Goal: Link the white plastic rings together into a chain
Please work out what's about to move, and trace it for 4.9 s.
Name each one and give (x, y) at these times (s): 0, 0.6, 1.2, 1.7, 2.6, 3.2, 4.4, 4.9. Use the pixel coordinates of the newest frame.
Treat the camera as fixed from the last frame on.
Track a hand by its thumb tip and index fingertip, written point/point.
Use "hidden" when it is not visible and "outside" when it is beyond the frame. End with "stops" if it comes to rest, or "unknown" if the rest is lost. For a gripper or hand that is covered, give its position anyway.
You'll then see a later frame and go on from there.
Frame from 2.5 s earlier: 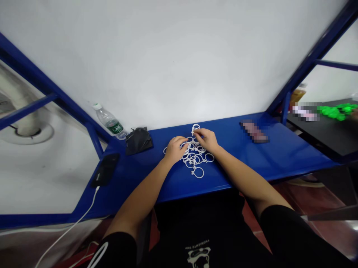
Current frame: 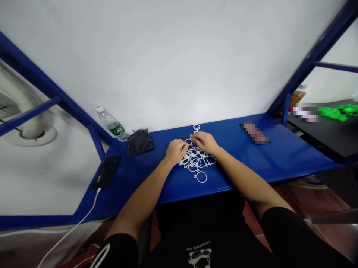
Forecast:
white plastic ring: (189, 141) (188, 145) (186, 144) (188, 143) (190, 142) (194, 135) stops
white plastic ring: hidden hidden hidden hidden (195, 143) (203, 136) (195, 144) (190, 139)
left hand: (187, 144)/(188, 147) (186, 148)/(189, 147) (183, 142)/(185, 140) (187, 143)/(187, 137) (189, 145)/(189, 137) (187, 147)/(187, 146) (189, 146)/(190, 147) (184, 140)/(184, 140)
right hand: (193, 139)/(190, 138) (194, 142)/(190, 142) (191, 145)/(188, 143) (192, 143)/(189, 142) (192, 142)/(190, 142) (201, 128)/(198, 133) (190, 141)/(191, 144) (192, 143)/(187, 136)

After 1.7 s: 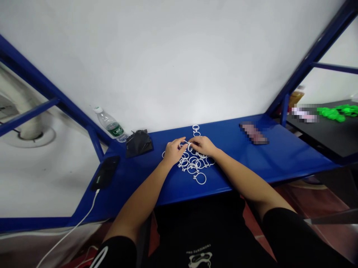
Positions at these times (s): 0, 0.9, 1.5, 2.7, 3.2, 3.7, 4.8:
white plastic ring: (187, 144) (189, 143) (193, 135) stops
white plastic ring: hidden (194, 144) (202, 136) (194, 145) (189, 139) (188, 143) hidden
left hand: (186, 144)/(186, 138) (188, 146)/(188, 138) (186, 148)/(186, 147) (188, 147)/(189, 148) (183, 141)/(183, 141) (184, 143)/(185, 145) (187, 151)/(187, 150)
right hand: (191, 144)/(188, 143) (191, 143)/(189, 143) (200, 129)/(197, 133) (189, 142)/(190, 145) (191, 144)/(186, 137) (186, 150)/(184, 143) (189, 148)/(187, 145)

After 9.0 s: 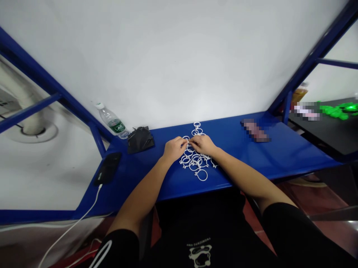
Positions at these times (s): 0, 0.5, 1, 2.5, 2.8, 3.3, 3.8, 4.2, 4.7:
white plastic ring: (186, 139) (187, 138) (187, 139) (188, 139) (189, 138) (188, 130) stops
left hand: (186, 142)/(187, 143) (186, 141)/(187, 140) (182, 142)/(188, 135) (186, 141)/(189, 134) (185, 141)/(187, 133) (183, 142)/(186, 141) (184, 142)/(186, 140) (182, 143)/(185, 139) (186, 141)/(189, 139)

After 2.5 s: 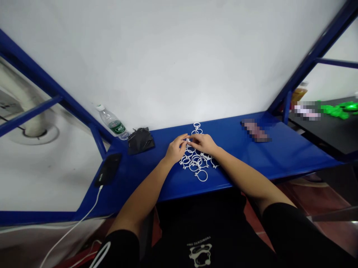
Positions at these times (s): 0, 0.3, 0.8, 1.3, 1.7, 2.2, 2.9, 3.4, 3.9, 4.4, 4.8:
white plastic ring: (189, 140) (189, 139) (188, 130) stops
white plastic ring: hidden hidden hidden hidden (191, 149) (191, 149) (190, 148) (189, 141) (188, 142) (188, 143) (196, 133)
left hand: (186, 142)/(189, 135) (186, 142)/(187, 133) (183, 143)/(186, 141) (184, 143)/(186, 141) (182, 144)/(185, 140) (186, 142)/(189, 140) (182, 142)/(184, 134) (187, 143)/(188, 139) (187, 143)/(188, 142) (187, 142)/(188, 142) (189, 150)/(189, 147)
right hand: (189, 143)/(190, 141) (190, 141)/(188, 140) (190, 143)/(188, 141) (191, 147)/(189, 145) (192, 146)/(190, 147) (189, 142)/(188, 141) (190, 146)/(188, 144) (191, 141)/(188, 140) (190, 143)/(187, 143) (191, 142)/(188, 143) (200, 130)/(197, 128)

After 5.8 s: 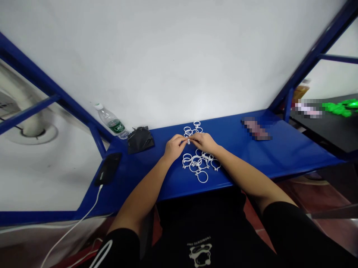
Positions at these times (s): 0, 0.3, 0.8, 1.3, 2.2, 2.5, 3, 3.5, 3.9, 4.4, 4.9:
white plastic ring: (188, 140) (188, 141) (188, 139) (188, 140) (196, 134) (195, 133) hidden hidden hidden hidden hidden
white plastic ring: (187, 157) (187, 157) (187, 157) (187, 157) (187, 157) (188, 154) (184, 141) (186, 139) (187, 139) (187, 140) (201, 137)
left hand: (187, 141)/(187, 140) (186, 141)/(187, 141) (185, 140)/(186, 141) (185, 140)/(186, 142) (190, 154)/(189, 150) (189, 150)/(188, 152) (181, 138)/(181, 140) (186, 141)/(186, 138) (187, 141)/(187, 140) (186, 140)/(186, 142) (195, 152)/(199, 150)
right hand: (190, 140)/(187, 139) (191, 141)/(187, 141) (190, 141)/(187, 140) (190, 142)/(189, 142) (197, 131)/(195, 128) (197, 131)/(195, 130) (188, 146)/(186, 140) (190, 140)/(186, 137) (190, 140)/(185, 139) (189, 139)/(186, 140) (205, 135)/(202, 135)

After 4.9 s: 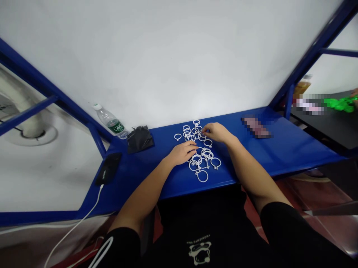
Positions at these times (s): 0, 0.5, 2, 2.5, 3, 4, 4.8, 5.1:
white plastic ring: (208, 142) (207, 140) (189, 141) (194, 138) (194, 140) hidden hidden hidden
white plastic ring: (187, 156) (187, 156) (187, 156) (187, 156) (187, 148) (188, 141) stops
left hand: (195, 151)/(199, 149) (194, 151)/(196, 148) (187, 140)/(187, 140) (188, 143)/(190, 139) (186, 144)/(187, 146) (189, 143)/(188, 137) (187, 141)/(189, 140) (186, 140)/(188, 139)
right hand: (204, 133)/(202, 133) (208, 144)/(206, 144) (189, 139)/(188, 140) (195, 130)/(194, 130) (193, 135)/(192, 135) (190, 139)/(187, 138) stops

